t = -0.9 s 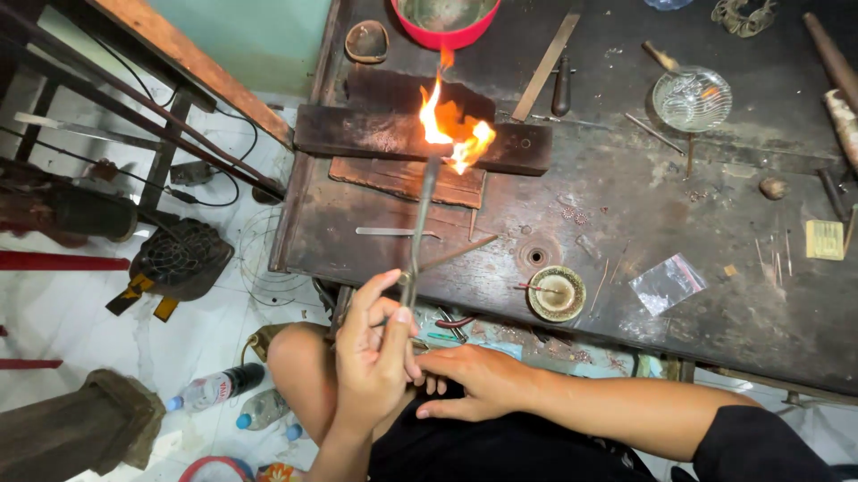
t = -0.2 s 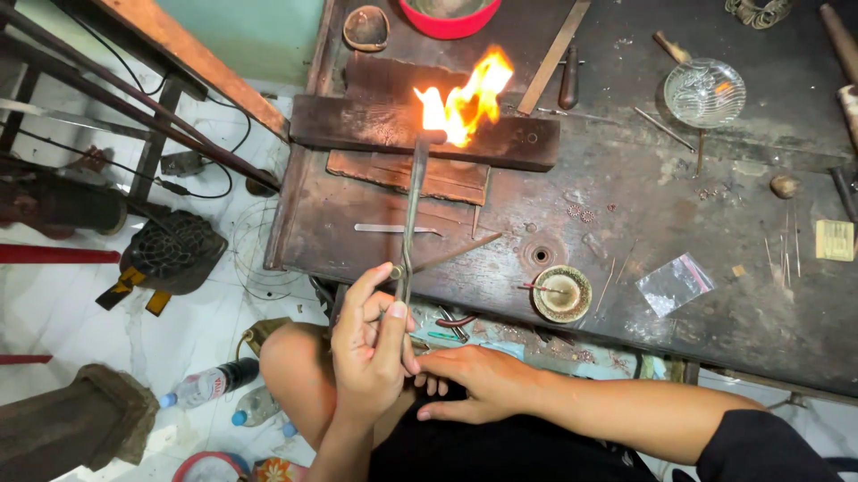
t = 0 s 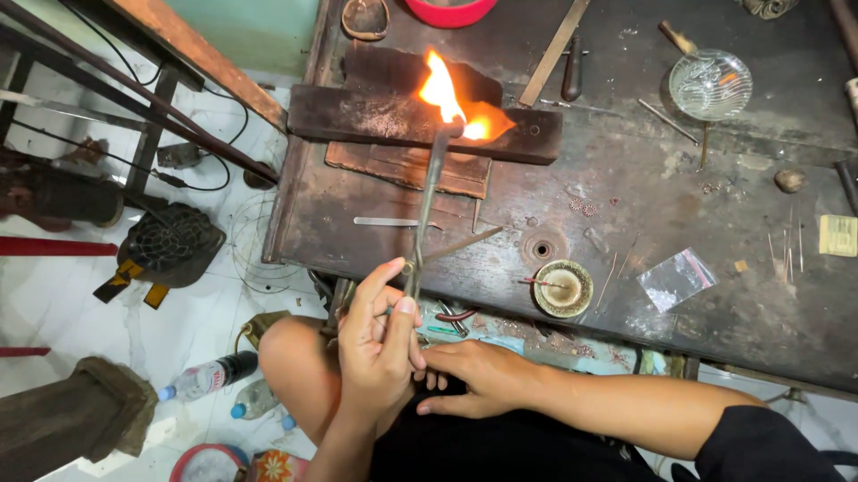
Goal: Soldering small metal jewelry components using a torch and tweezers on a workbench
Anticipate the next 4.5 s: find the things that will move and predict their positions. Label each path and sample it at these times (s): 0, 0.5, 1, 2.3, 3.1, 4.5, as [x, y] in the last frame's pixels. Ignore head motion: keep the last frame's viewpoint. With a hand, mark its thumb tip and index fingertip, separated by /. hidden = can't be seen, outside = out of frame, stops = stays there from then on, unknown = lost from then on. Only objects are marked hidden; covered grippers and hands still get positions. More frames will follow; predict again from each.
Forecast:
metal gas soldering torch: [421, 230] [410, 222] [402, 219] [401, 218] [404, 217] [482, 228]
left hand: [403, 302]/[399, 263] [397, 290]/[388, 252] [392, 289]/[383, 250] [391, 285]/[382, 248] [395, 284]/[387, 246] [450, 302]/[473, 264]
right hand: [420, 410]/[418, 381] [421, 411]/[404, 371] stops

